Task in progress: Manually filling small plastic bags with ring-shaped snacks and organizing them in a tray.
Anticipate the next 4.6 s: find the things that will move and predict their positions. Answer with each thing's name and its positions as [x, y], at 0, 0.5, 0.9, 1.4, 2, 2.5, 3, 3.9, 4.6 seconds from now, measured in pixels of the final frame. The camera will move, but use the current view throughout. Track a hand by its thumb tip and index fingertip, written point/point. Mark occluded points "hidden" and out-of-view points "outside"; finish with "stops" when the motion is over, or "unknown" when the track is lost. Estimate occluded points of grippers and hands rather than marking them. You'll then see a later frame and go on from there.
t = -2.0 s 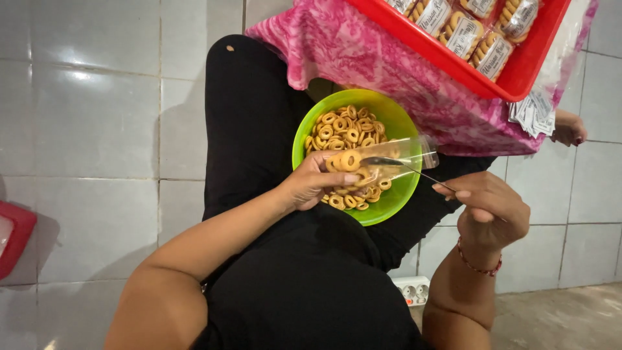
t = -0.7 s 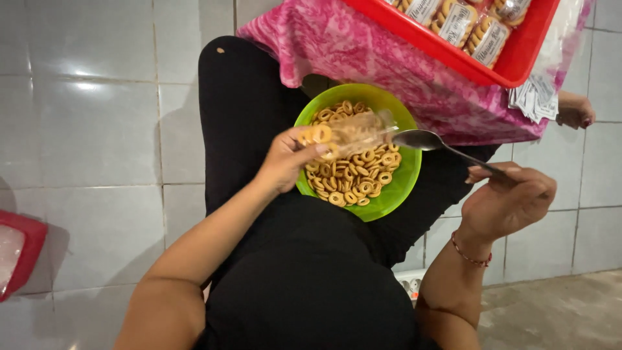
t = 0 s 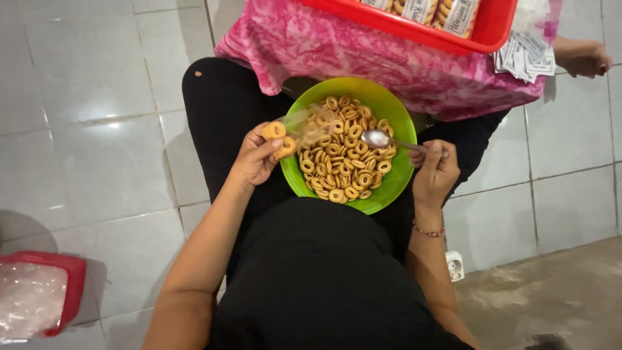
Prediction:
clear plastic bag of ring snacks: [297, 133] [297, 135] [298, 136] [307, 135] [311, 142] [328, 150] [329, 149] [312, 140] [296, 137]
metal spoon: [401, 145] [391, 145] [390, 143] [404, 146] [411, 145] [367, 161] [368, 165] [425, 157] [387, 200]
ring-shaped snack: [355, 131] [355, 131] [356, 134] [363, 134] [361, 132] [322, 155] [322, 152] [303, 148] [288, 148]
left hand: [279, 141]/[275, 128] [280, 144]/[276, 131] [282, 145]/[278, 133] [290, 148]/[284, 135] [297, 154]/[292, 140] [308, 160]/[306, 144] [310, 159]/[307, 144] [287, 151]/[286, 136] [278, 147]/[274, 133]
right hand: [440, 143]/[425, 148] [431, 142]/[414, 145] [434, 145]/[417, 142] [453, 149]/[434, 145] [477, 154]/[452, 149] [401, 171]/[386, 165] [408, 191]/[394, 171] [504, 183]/[485, 175] [425, 162]/[417, 175]

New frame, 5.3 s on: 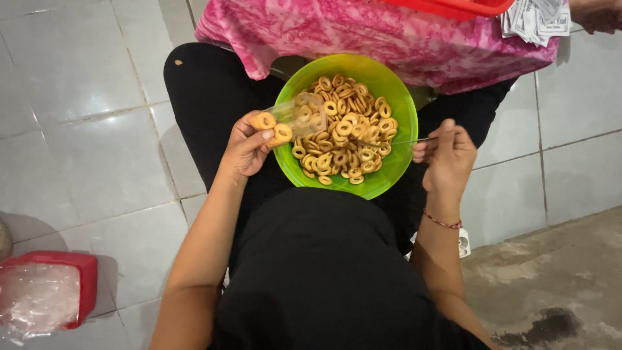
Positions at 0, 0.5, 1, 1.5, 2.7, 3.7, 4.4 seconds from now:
clear plastic bag of ring snacks: [289, 122] [287, 120] [286, 117] [290, 113] [284, 119] [284, 119] [302, 123]
metal spoon: [401, 143] [381, 144] [376, 129] [376, 129] [403, 114] [393, 130] [429, 134]
ring-shaped snack: [282, 132] [280, 131] [280, 130] [283, 125] [277, 132] [278, 132] [297, 136]
ring-shaped snack: hidden hidden hidden hidden hidden [355, 129] [373, 126]
left hand: [271, 133]/[265, 119] [269, 133]/[262, 120] [268, 131]/[263, 118] [270, 127]/[265, 113] [265, 131]/[260, 118] [267, 132]/[261, 119] [288, 137]/[281, 124]
right hand: [455, 122]/[439, 135] [443, 120]/[428, 133] [461, 128]/[453, 117] [489, 115]/[481, 119] [435, 118]/[424, 133] [426, 122]/[405, 131] [506, 135]/[475, 134]

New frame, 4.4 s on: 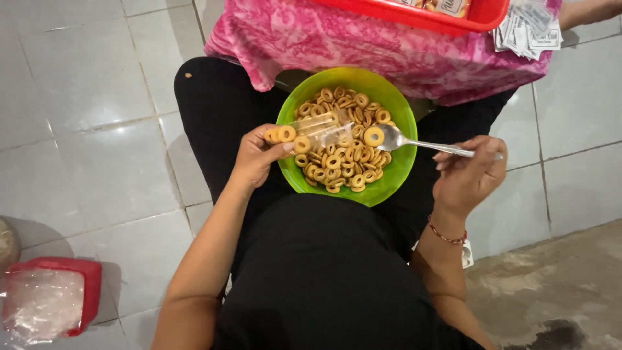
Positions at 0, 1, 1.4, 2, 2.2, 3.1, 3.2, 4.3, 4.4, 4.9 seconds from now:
clear plastic bag of ring snacks: [307, 133] [338, 153] [342, 161] [349, 167] [349, 162] [325, 120] [321, 118] [307, 120] stops
metal spoon: [428, 145] [353, 158] [375, 167] [372, 176] [371, 171] [437, 128] [424, 132] [392, 138] [392, 139] [383, 143]
ring-shaped snack: [374, 136] [316, 157] [336, 159] [331, 163] [331, 160] [311, 130] [308, 127] [293, 135] stops
left hand: [293, 146]/[286, 134] [322, 167]/[316, 153] [317, 178]/[328, 155] [323, 185]/[333, 162] [322, 181]/[334, 160] [312, 142]/[313, 130] [308, 139]/[309, 128] [301, 139]/[295, 133] stops
right hand: [503, 146]/[474, 146] [405, 190]/[392, 171] [457, 225]/[447, 199] [439, 226]/[431, 201] [438, 220]/[432, 196] [517, 145]/[497, 145] [491, 138]/[474, 139] [428, 133]/[413, 141] [429, 134]/[412, 142] [417, 135]/[402, 144]

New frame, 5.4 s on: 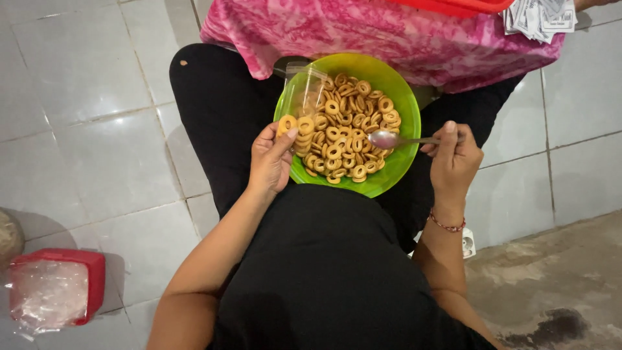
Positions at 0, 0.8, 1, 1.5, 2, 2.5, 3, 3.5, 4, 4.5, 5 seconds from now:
clear plastic bag of ring snacks: [302, 109] [301, 111] [301, 110] [301, 110] [302, 110] [311, 116] [328, 133] [334, 150] stops
metal spoon: [411, 141] [422, 125] [431, 120] [415, 115] [413, 120] [413, 119] [427, 117] [380, 146] [391, 140] [381, 156] [386, 145]
ring-shaped snack: [385, 105] [385, 105] [385, 105] [383, 105] [382, 106] [376, 102] [372, 104] [337, 153] [338, 151] [337, 153] [335, 155]
left hand: [295, 131]/[290, 124] [294, 132]/[289, 127] [295, 132]/[289, 126] [294, 132]/[288, 128] [294, 133]/[289, 127] [304, 137]/[297, 128] [315, 154]/[315, 139] [327, 164]/[326, 144] [323, 163]/[321, 144] stops
right hand: [454, 124]/[435, 140] [457, 121]/[440, 129] [461, 120]/[444, 126] [449, 123]/[431, 127] [442, 119]/[427, 126] [459, 118]/[440, 122] [500, 120]/[478, 122] [404, 154]/[396, 149] [425, 166]/[414, 152] [403, 178]/[401, 167] [415, 176]/[409, 159]

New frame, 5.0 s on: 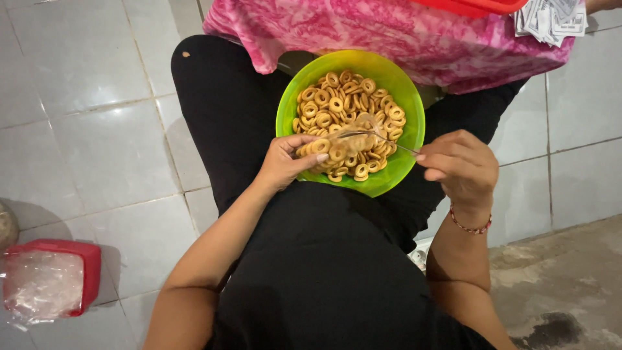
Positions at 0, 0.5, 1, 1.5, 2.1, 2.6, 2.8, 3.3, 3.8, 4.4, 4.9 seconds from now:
clear plastic bag of ring snacks: [337, 145] [338, 145] [323, 126] [304, 111] [304, 109] [319, 118] [328, 129] [344, 142] [349, 144] [343, 143] [322, 101]
metal spoon: [391, 143] [386, 153] [458, 119] [387, 130] [374, 121] [410, 110] [431, 110] [361, 143] [374, 137] [367, 146] [478, 102]
ring-shaped snack: [337, 152] [331, 143] [325, 133] [307, 119] [307, 118] [320, 129] [330, 138] hidden hidden hidden hidden
ring-shaped snack: hidden hidden hidden [334, 103] [338, 101] [367, 87] [374, 95] [327, 147] [335, 149] [328, 142] [306, 114]
left hand: [323, 160]/[322, 143] [324, 162]/[323, 143] [310, 148]/[307, 131] [304, 134]/[294, 119] [305, 135]/[296, 120] [316, 144]/[310, 127] [315, 152]/[319, 137] [327, 161]/[333, 140] [330, 167]/[340, 149] [325, 160]/[333, 151] [313, 129]/[314, 109]
right hand: [420, 176]/[414, 157] [410, 180]/[406, 166] [530, 134]/[508, 136] [426, 115]/[409, 133] [415, 118]/[396, 124] [486, 125]/[455, 117] [520, 118]/[493, 113] [397, 132]/[389, 135] [424, 154]/[425, 140] [432, 184]/[429, 161] [598, 145]/[572, 124]

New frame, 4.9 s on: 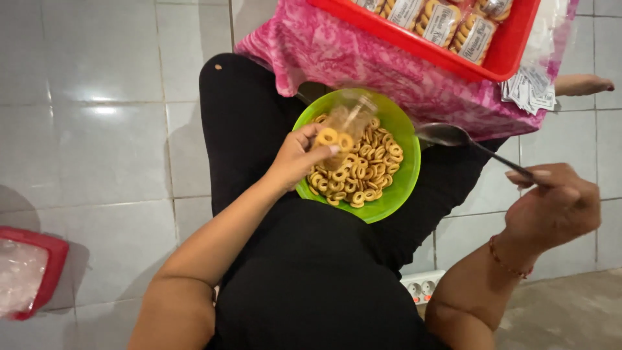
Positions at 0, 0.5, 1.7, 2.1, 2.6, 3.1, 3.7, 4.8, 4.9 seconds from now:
clear plastic bag of ring snacks: [344, 128] [347, 97] [436, 116] [429, 119] [421, 138] [402, 132] [394, 132] stops
metal spoon: [481, 148] [390, 186] [401, 196] stops
printed paper label: hidden hidden hidden hidden hidden [557, 106] [556, 106] [587, 107] [559, 113]
ring-shaped snack: [328, 137] [335, 102] [410, 119] [405, 122] [393, 137] [383, 134] [375, 135] [378, 136] [381, 138]
left hand: [332, 151]/[335, 134] [350, 113]/[349, 102] [429, 134]/[427, 124] [424, 135]/[425, 117] [404, 147]/[408, 128] [398, 146]/[406, 133] [389, 145]/[394, 131] [390, 154]/[397, 133] [390, 154]/[399, 136]
right hand: [569, 195]/[549, 178] [406, 211]/[405, 191] [456, 108]/[447, 105] [450, 117]/[455, 105] [445, 133]/[449, 122] [583, 106]/[586, 100] [564, 107]/[577, 106] [616, 126]/outside [595, 125]/[602, 112]

